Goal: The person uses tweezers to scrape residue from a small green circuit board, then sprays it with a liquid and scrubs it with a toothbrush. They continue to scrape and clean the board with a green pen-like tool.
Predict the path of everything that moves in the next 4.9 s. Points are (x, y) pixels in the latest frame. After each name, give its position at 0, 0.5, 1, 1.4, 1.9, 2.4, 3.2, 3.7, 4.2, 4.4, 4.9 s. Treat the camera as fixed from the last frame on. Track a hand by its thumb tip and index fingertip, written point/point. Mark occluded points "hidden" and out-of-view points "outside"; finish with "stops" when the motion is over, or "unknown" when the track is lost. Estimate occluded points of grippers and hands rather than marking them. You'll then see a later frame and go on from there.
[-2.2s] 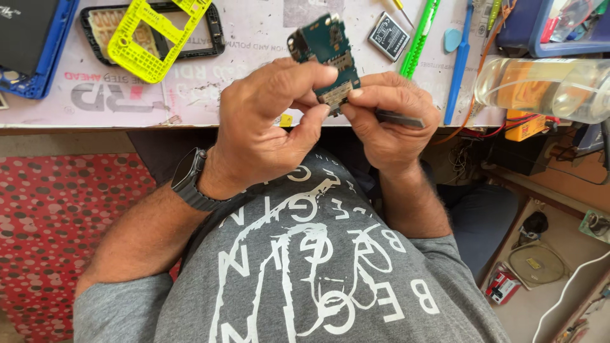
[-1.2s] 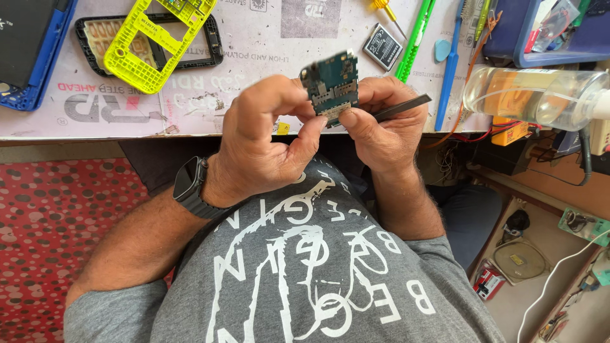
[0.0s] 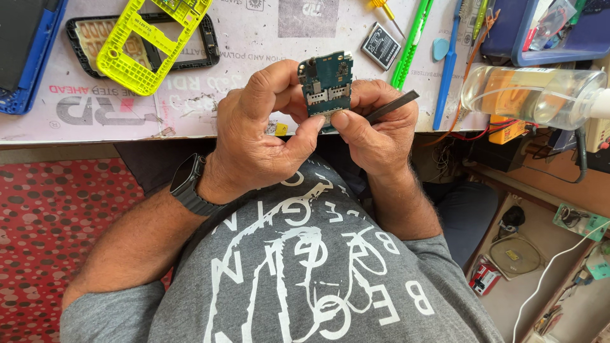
green phone circuit board with attached screen: (327, 91) (321, 88) (284, 50) (282, 49) (279, 45) (286, 51) (296, 59) (307, 65) (313, 69) (316, 70) (318, 69)
metal tweezers: (379, 112) (396, 117) (377, 122) (377, 111) (382, 106) (379, 113) (396, 111) (401, 85) (394, 84) stops
left hand: (319, 116)/(300, 72) (312, 111)/(291, 70) (292, 80)/(250, 29) (288, 75)/(243, 23) (289, 73)/(236, 7) (293, 77)/(244, 11) (301, 83)/(256, 29) (303, 93)/(271, 27) (314, 96)/(281, 27) (307, 95)/(282, 30) (307, 87)/(283, 28)
right hand: (341, 118)/(344, 104) (393, 100)/(365, 102) (385, 125)/(392, 112) (381, 118)/(390, 100) (384, 112)/(391, 97) (376, 121)/(389, 106) (388, 120)/(410, 104) (407, 94)/(417, 75) (394, 89)/(405, 73) (395, 88)/(407, 72) (399, 89)/(409, 75)

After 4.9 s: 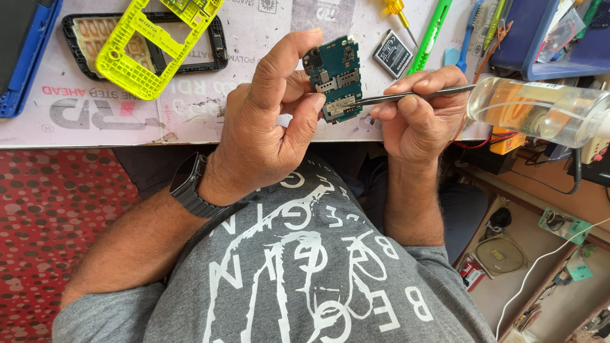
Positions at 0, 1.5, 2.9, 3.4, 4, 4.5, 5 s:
green phone circuit board with attached screen: (335, 79) (341, 91) (335, 83) (338, 86) (341, 88) (341, 94) (333, 81)
left hand: (321, 95)/(302, 35) (324, 103)/(315, 47) (319, 103)/(303, 38) (325, 114)/(311, 42) (321, 116)/(316, 46) (325, 122)/(321, 51) (301, 107)/(297, 35)

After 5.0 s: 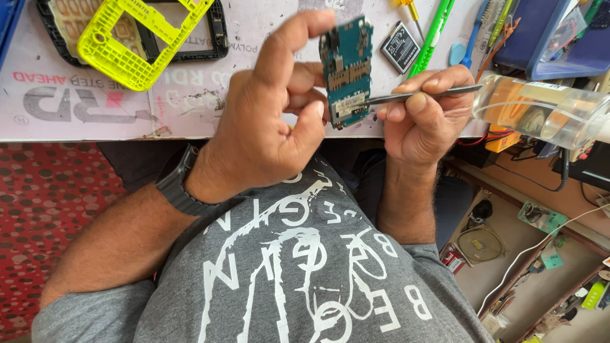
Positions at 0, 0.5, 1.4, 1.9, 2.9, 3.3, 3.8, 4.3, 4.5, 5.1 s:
green phone circuit board with attached screen: (348, 74) (342, 68) (352, 87) (351, 91) (349, 89) (350, 86) (361, 100) (358, 101) (359, 109) (338, 67)
metal tweezers: (417, 94) (413, 90) (421, 100) (423, 102) (503, 120) (418, 124) (409, 111) (406, 108) (406, 109) (401, 93)
left hand: (308, 101)/(312, 19) (313, 93)/outside (339, 115)/(325, 38) (337, 114)/(323, 52) (336, 114)/(321, 40) (340, 112)/(324, 46) (342, 115)/(339, 69) (340, 112)/(335, 66) (332, 116)/(326, 66) (325, 102)/(309, 6)
right hand: (422, 96)/(435, 86) (423, 90)/(433, 79) (422, 102)/(439, 91) (423, 103)/(438, 94) (490, 118)/(478, 114) (360, 108)/(390, 92) (357, 109)/(371, 92) (352, 111)/(368, 94) (352, 111)/(369, 97) (358, 93)/(362, 80)

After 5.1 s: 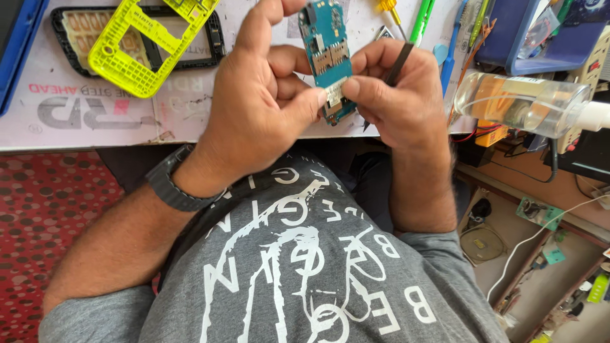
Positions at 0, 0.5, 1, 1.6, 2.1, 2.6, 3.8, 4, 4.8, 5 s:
green phone circuit board with attached screen: (329, 59) (324, 67) (318, 66) (318, 63) (316, 61) (327, 63) (341, 70) (342, 72) (338, 65) (338, 66)
metal tweezers: (391, 81) (383, 92) (389, 98) (388, 107) (382, 101) (387, 98) (396, 96) (397, 95) stops
left hand: (318, 92)/(298, 3) (314, 86)/(306, 23) (323, 95)/(305, 20) (320, 91)/(302, 20) (325, 85)/(295, 4) (331, 98)/(309, 4) (329, 96)/(321, 7) (332, 96)/(323, 6) (333, 96)/(327, 4) (337, 96)/(330, 8)
right hand: (350, 84)/(353, 72) (352, 81)/(350, 79) (355, 86)/(352, 79) (344, 106)/(348, 75) (334, 103)/(338, 69) (338, 99)/(344, 79) (345, 104)/(355, 99) (345, 105)/(357, 100) (346, 99)/(350, 97) (347, 90)/(350, 94)

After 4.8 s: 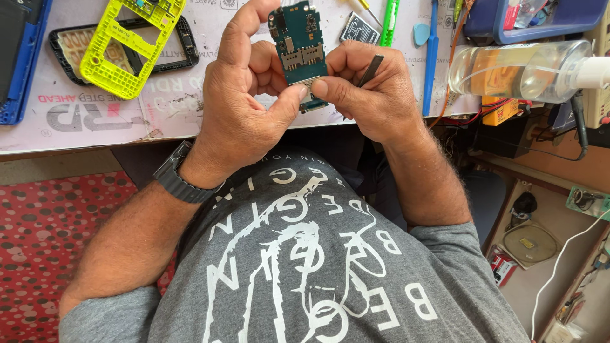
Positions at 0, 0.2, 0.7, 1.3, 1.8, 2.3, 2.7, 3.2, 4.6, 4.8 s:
green phone circuit board with attached screen: (301, 57) (301, 58) (297, 53) (302, 47) (305, 54) (309, 57) (309, 50) (285, 62) (290, 86) (291, 87)
metal tweezers: (365, 78) (364, 74) (367, 75) (391, 89) (410, 100) stops
left hand: (302, 86)/(273, 2) (305, 85)/(272, 4) (314, 83)/(281, 6) (299, 76)/(289, 23) (306, 80)/(300, 25) (320, 90)/(300, 19) (321, 81)/(300, 8) (287, 59)/(298, 25) (265, 70)/(308, 72) (264, 72)/(311, 66)
right hand: (317, 88)/(323, 88) (316, 80)/(324, 85) (318, 78)/(327, 74) (367, 55)/(377, 38) (320, 88)/(323, 82) (328, 86)/(321, 74) (324, 75)/(326, 70) (293, 104)/(306, 80) (305, 84)/(319, 47) (307, 82)/(328, 54)

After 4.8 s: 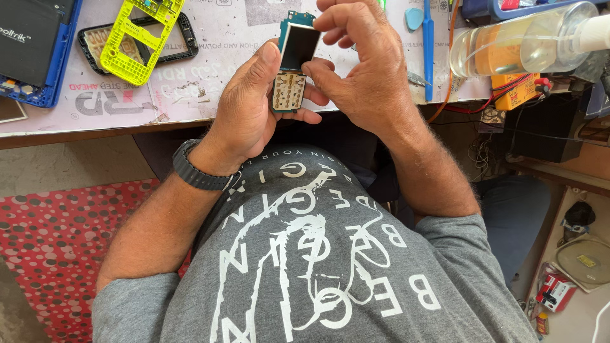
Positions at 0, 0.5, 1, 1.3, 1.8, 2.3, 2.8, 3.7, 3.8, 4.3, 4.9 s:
left hand: (264, 49)/(311, 47) (239, 44)/(309, 44) (234, 39)/(308, 40) (260, 50)/(303, 36) (287, 96)/(307, 26) (288, 93)/(308, 27) (288, 94)/(309, 25) (290, 95)/(311, 31) (292, 92)/(310, 30) (294, 91)/(313, 31) (287, 94)/(312, 34)
right hand: (309, 64)/(324, 32) (292, 123)/(316, 103) (323, 121)/(352, 86) (310, 131)/(330, 80) (304, 161)/(289, 87) (302, 152)/(287, 76) (299, 146)/(290, 76) (300, 153)/(293, 80) (307, 153)/(297, 81) (312, 148)/(305, 87) (321, 145)/(328, 76)

